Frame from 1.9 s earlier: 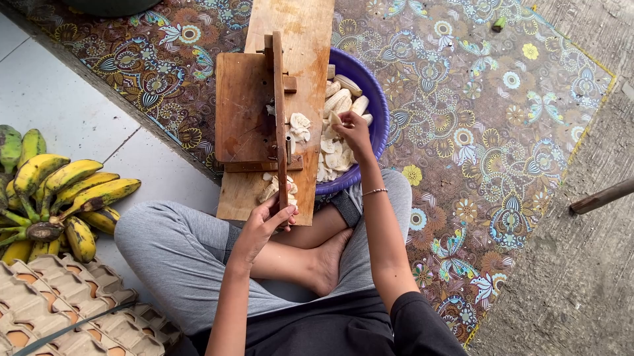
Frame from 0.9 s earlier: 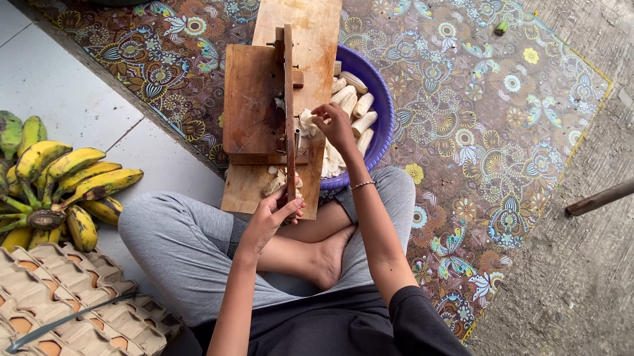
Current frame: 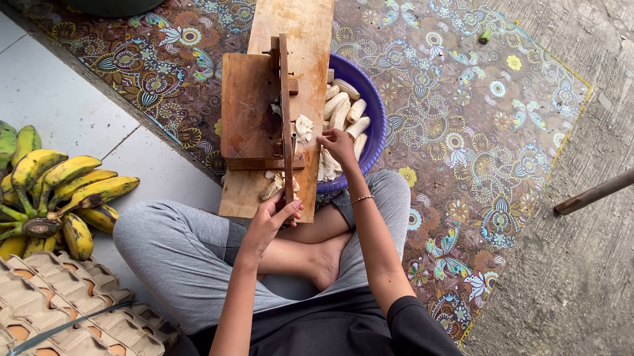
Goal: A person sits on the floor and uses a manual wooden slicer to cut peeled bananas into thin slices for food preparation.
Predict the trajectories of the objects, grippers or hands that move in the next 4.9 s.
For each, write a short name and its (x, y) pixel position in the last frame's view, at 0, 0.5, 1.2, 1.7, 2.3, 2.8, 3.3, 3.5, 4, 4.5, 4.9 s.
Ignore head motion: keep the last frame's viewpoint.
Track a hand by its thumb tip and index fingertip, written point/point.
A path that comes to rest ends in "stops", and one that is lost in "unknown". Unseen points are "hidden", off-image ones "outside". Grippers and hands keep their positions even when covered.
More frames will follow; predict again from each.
wooden slicer with lever: (270, 111) (270, 111) (271, 111) (271, 111) (261, 109) (256, 109) stops
handful of banana slices: (304, 128) (304, 128) (304, 128) (304, 128) (304, 128) (294, 134) (290, 144) (289, 144) (296, 137) (302, 131) (299, 131)
left hand: (298, 202)/(297, 186) (299, 204)/(296, 184) (298, 202)/(296, 183) (299, 203)/(300, 190) (275, 202)/(274, 185) (264, 204)/(263, 185) stops
right hand: (316, 139)/(322, 133) (297, 135)/(295, 115) (338, 139)/(332, 135) (301, 127)/(302, 118) (332, 135)/(325, 129) (292, 141)/(288, 127) (291, 149)/(290, 136) (291, 150)/(292, 132) (296, 146)/(296, 135) (343, 141)/(339, 128) (292, 142)/(298, 120)

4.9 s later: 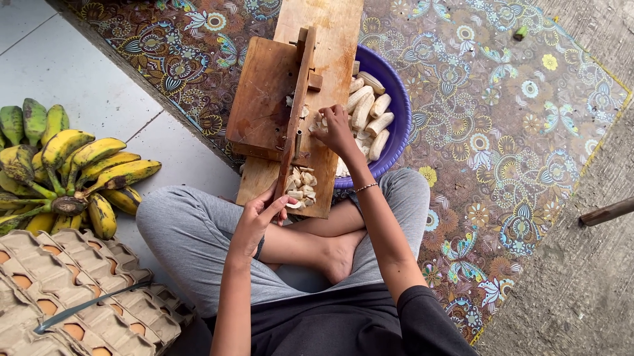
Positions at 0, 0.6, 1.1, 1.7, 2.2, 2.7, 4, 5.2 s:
wooden slicer with lever: (280, 102) (280, 101) (280, 101) (281, 101) (281, 102) (291, 101) (295, 98) (299, 97)
handful of banana slices: (320, 124) (330, 115) (334, 117) hidden hidden hidden hidden hidden
left hand: (286, 196)/(283, 177) (286, 197)/(284, 176) (285, 197)/(283, 177) (286, 197)/(285, 177) (291, 198)/(289, 181) (309, 194)/(309, 179) (313, 193)/(310, 174) (316, 195)/(311, 177)
right hand: (313, 135)/(320, 113) (334, 129)/(334, 112) (335, 126)/(337, 114) (333, 125)/(331, 111) (306, 119)/(308, 113) (347, 153)/(352, 135) (351, 153)/(355, 138) (329, 173)/(334, 154)

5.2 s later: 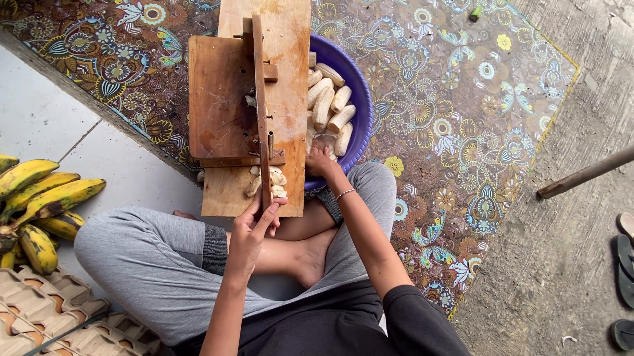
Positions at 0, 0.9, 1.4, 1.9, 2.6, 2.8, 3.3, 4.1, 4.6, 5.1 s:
peeled banana: hidden hidden hidden hidden hidden hidden (321, 137) (304, 113) (195, 115) (200, 122)
left hand: (273, 206)/(268, 186) (279, 208)/(275, 188) (281, 206)/(279, 188) (280, 205)/(274, 184) (280, 204)/(275, 180) (280, 204)/(275, 181) (283, 205)/(277, 186) (267, 166)/(243, 131) (193, 117)/(186, 104) (204, 130)/(193, 117)
right hand: (295, 171)/(299, 151) (332, 125)/(329, 115) (328, 106)/(337, 91) (331, 155)/(343, 135) (309, 158)/(319, 135) (312, 156)/(325, 132) (315, 149)/(318, 132) (305, 102)/(307, 97) (277, 94)/(272, 81) (250, 107)/(249, 107)

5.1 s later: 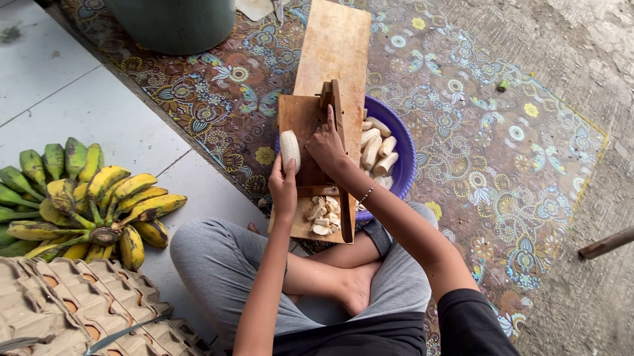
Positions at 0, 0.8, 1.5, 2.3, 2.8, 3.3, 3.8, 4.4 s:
peeled banana: (289, 152) (291, 153) (292, 153) (293, 153) (294, 153) (306, 154) (309, 157) (311, 157)
left hand: (294, 158)/(283, 149) (293, 159)/(285, 149) (295, 160)/(286, 150) (297, 161)/(288, 150) (297, 160)/(287, 150) (310, 166)/(296, 148) (312, 171)/(303, 156) (315, 170)/(306, 155)
right hand: (323, 145)/(321, 145) (317, 147)/(318, 151) (316, 157)/(316, 155) (318, 174)/(317, 172) (322, 213)/(321, 207) (326, 221)/(321, 213) (325, 198)/(315, 188) (369, 179)/(370, 174)

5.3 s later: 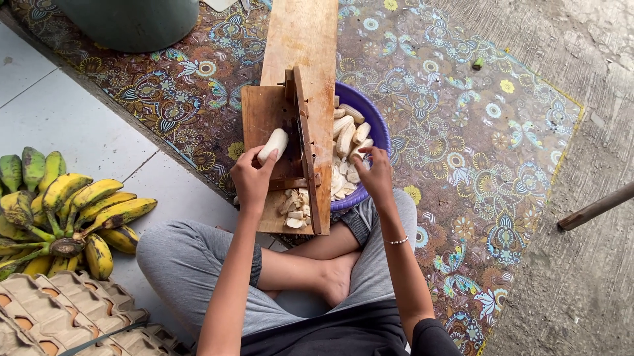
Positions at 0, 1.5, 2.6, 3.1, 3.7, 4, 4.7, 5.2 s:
peeled banana: (272, 147) (286, 146) stops
left hand: (274, 149)/(265, 146) (290, 144)/(284, 126) (290, 166)/(285, 130) stops
right hand: (353, 162)/(358, 155) (311, 198)/(320, 163) (309, 189)/(321, 160) (308, 200)/(318, 169) (310, 192)/(322, 169) (308, 199)/(316, 172) (314, 179)/(327, 154) (310, 194)/(320, 169)

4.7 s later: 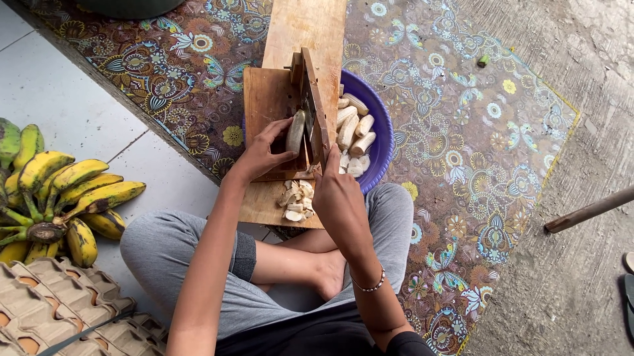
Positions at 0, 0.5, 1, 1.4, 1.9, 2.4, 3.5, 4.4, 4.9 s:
right hand: (322, 175)/(336, 149) (315, 190)/(327, 164) (310, 195)/(323, 169) (317, 172)/(337, 138) (318, 193)/(325, 157) (311, 196)/(320, 163) (308, 194)/(319, 158) (326, 186)/(331, 143) (314, 201)/(321, 166)

